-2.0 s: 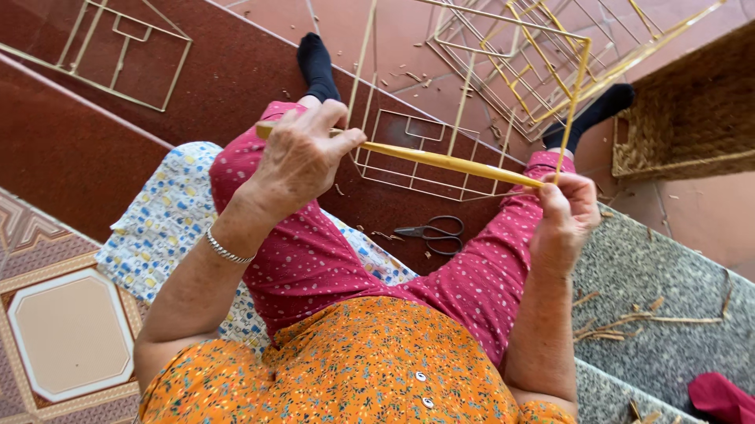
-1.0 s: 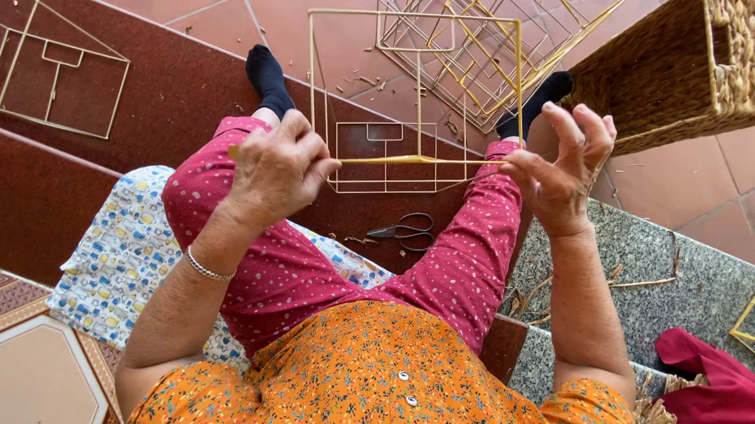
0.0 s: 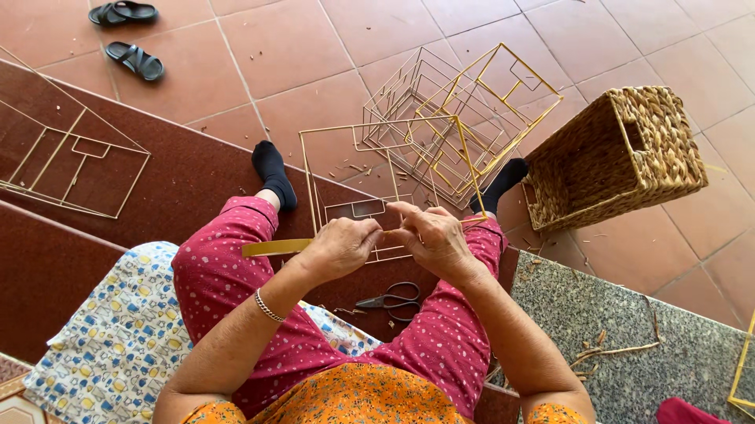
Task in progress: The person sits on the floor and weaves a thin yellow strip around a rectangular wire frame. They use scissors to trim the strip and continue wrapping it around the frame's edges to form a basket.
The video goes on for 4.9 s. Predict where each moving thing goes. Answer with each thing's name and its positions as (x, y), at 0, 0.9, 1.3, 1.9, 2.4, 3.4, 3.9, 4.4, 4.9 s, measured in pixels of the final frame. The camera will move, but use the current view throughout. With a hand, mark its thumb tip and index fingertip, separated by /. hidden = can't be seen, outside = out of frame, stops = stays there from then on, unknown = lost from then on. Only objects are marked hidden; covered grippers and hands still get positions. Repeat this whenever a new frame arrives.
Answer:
rectangular wire basket frame: (387, 188) (386, 191) (388, 191) (385, 192) (393, 186) (388, 183) (402, 177) (374, 194) (379, 201)
roll of yellow tape: (278, 247) (281, 249) (279, 242) (277, 241) (281, 234) (312, 255) (341, 249) (418, 220) (430, 242)
left hand: (381, 235)/(379, 234) (378, 237)/(374, 236) (376, 235)/(368, 231) (373, 237)/(370, 234) (365, 244)/(361, 204) (317, 240)/(314, 242) (341, 246)/(334, 257) (396, 224)/(407, 225) (423, 238)/(423, 244)
right hand: (394, 235)/(395, 216) (426, 230)/(436, 229) (447, 227)/(466, 223) (459, 224)/(459, 212) (463, 219)/(461, 205) (337, 234)/(347, 231) (352, 218)/(364, 221) (482, 195)/(483, 203) (475, 238)/(472, 240)

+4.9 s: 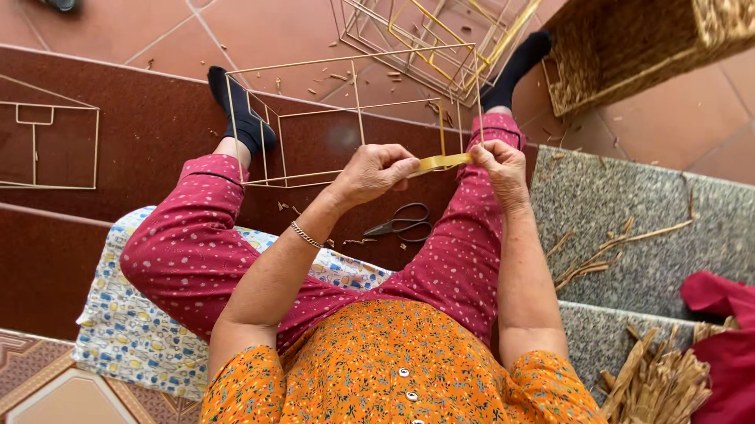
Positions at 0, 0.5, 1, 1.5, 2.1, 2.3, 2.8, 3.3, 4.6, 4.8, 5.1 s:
rectangular wire basket frame: (356, 118) (359, 110) (363, 109) (364, 107) (373, 115) (377, 119) (378, 116) (371, 121) (363, 117) stops
roll of yellow tape: (422, 166) (306, 175) (232, 185) (232, 174) (216, 206) (245, 214) (251, 216) (252, 218) (266, 225) (267, 227) (266, 232)
left hand: (413, 162)/(415, 168) (292, 162)/(293, 174) (240, 178)/(227, 180) (252, 172)/(227, 173) (288, 193)/(275, 193) (314, 208)/(304, 212) (321, 219)/(315, 215) (321, 224)/(312, 217) (335, 221)/(329, 217) (336, 221)/(324, 218) (331, 217)/(322, 216)
right hand: (479, 146)/(475, 148) (477, 145)/(476, 144) (490, 136)/(489, 136) (488, 138)/(488, 137) (497, 123)/(511, 128) (478, 131)/(489, 131) (436, 151)/(435, 150) (481, 111)/(481, 111) (383, 176)/(402, 159) (360, 190)/(364, 181) (340, 204)/(338, 201)

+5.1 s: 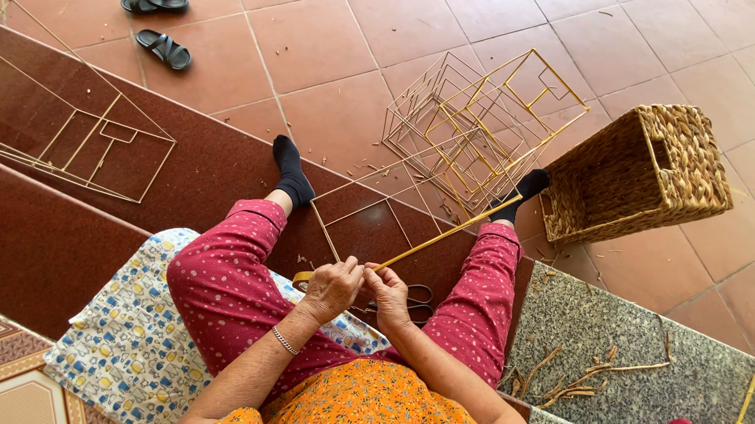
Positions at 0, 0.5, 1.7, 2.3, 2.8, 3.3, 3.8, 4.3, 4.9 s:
rectangular wire basket frame: (410, 203) (411, 201) (410, 201) (413, 203) (416, 204) (422, 198) (357, 197) (396, 188) (393, 194)
roll of yellow tape: (304, 280) (304, 289) (303, 290) (302, 298) (341, 295) (352, 291) (364, 224) (454, 240) (341, 257)
left hand: (364, 279)/(356, 276) (359, 280)/(352, 281) (358, 284)/(352, 282) (359, 288)/(351, 275) (344, 295)/(339, 289) (355, 285)/(347, 293) (333, 235)/(350, 235) (432, 240)/(439, 241) (329, 250)/(329, 258)
right hand: (371, 270)/(369, 267) (393, 255)/(387, 260) (493, 205)/(493, 210) (417, 245)/(417, 245) (355, 286)/(361, 281) (358, 275)/(362, 276) (424, 194)/(423, 193) (494, 231)/(492, 234) (481, 232)/(482, 235)

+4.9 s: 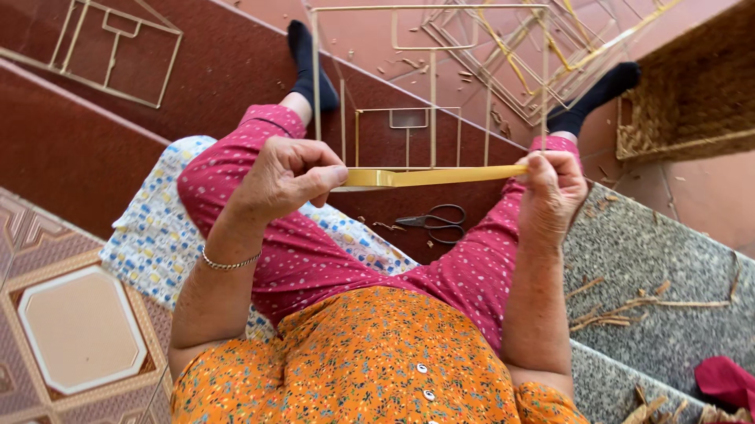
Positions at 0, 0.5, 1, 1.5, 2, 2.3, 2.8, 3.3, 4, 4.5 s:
rectangular wire basket frame: (431, 100) (434, 94) (443, 93) (441, 94) (442, 100) (451, 97) (445, 90) (440, 92) (443, 97) (439, 111)
roll of yellow tape: (357, 179) (296, 165) (253, 171) (265, 158) (287, 181) (301, 190) (305, 190) (311, 191) (319, 192) (366, 220)
left hand: (343, 170)/(343, 180) (331, 170)/(296, 168) (339, 163)/(339, 153) (353, 166)/(342, 169) (378, 191)/(372, 184) (393, 200)/(379, 198) (394, 204)/(379, 202) (397, 210)/(383, 208) (401, 209)/(391, 206) (380, 243)/(369, 199)
right hand: (539, 159)/(539, 163) (550, 159)/(553, 162) (538, 160)/(551, 155) (494, 153)/(493, 149) (512, 148)/(528, 142) (453, 167)/(466, 165) (518, 155)/(499, 161) (561, 122)/(549, 119) (568, 131)/(544, 139) (399, 213)/(403, 205)

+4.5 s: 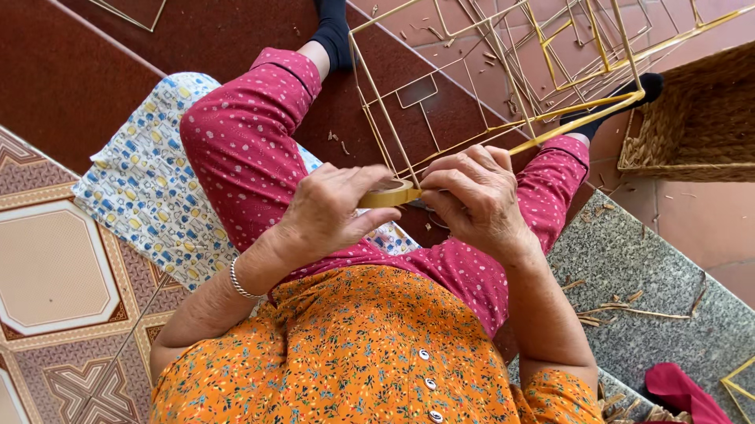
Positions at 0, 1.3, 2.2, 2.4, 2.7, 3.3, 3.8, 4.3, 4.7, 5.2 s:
rectangular wire basket frame: (484, 82) (470, 77) (479, 88) (476, 92) (482, 99) (485, 97) (498, 105) stops
roll of yellow tape: (385, 193) (527, 154) (424, 148) (362, 142) (336, 158) (320, 139) (312, 169) (325, 174) (329, 181) (333, 188)
left hand: (396, 219)/(391, 171) (489, 148)/(503, 156) (416, 134)/(409, 148) (353, 123)/(348, 137) (337, 147)/(330, 153) (340, 139)/(316, 136) (382, 165)/(373, 162) (391, 180)/(382, 181) (399, 188)/(395, 182) (404, 191)/(399, 184)
right hand: (421, 190)/(427, 182) (617, 148)/(609, 156) (572, 171)/(575, 169) (577, 169)/(580, 167) (587, 165)/(592, 164) (592, 166)/(596, 164) (623, 155)/(635, 157) (569, 150)/(569, 149) (516, 155)/(522, 154) (482, 163)/(507, 155)

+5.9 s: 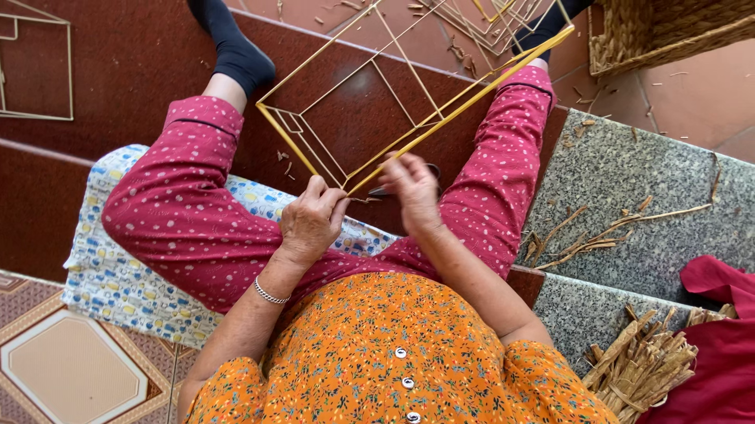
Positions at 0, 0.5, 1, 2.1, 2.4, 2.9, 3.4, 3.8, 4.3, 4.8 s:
rectangular wire basket frame: (407, 78) (409, 80) (406, 78) (397, 72) (401, 72) (400, 58) (395, 53) (397, 53) (390, 55) (390, 55)
roll of yellow tape: hidden hidden hidden (311, 200) (313, 204) (316, 195) (318, 192) (322, 191) (324, 200) (326, 191)
black scissors: (395, 188) (395, 188) (395, 188) (399, 190) (394, 189) (387, 222) (364, 217) (359, 213) (383, 184) (387, 185)
left hand: (348, 200)/(341, 197) (345, 199)/(338, 198) (343, 199)/(335, 199) (329, 193)/(316, 170) (318, 195)/(308, 169) (326, 186)/(316, 184) (322, 185)/(319, 184) (328, 187)/(325, 188) stops
right hand: (394, 161)/(393, 156) (472, 96)/(466, 102) (546, 37)/(531, 42) (405, 186)/(405, 182) (404, 192)/(402, 182) (392, 234)/(377, 207) (360, 223)/(354, 199) (357, 218)/(351, 197) (389, 201)/(386, 171) (374, 169)/(373, 160)

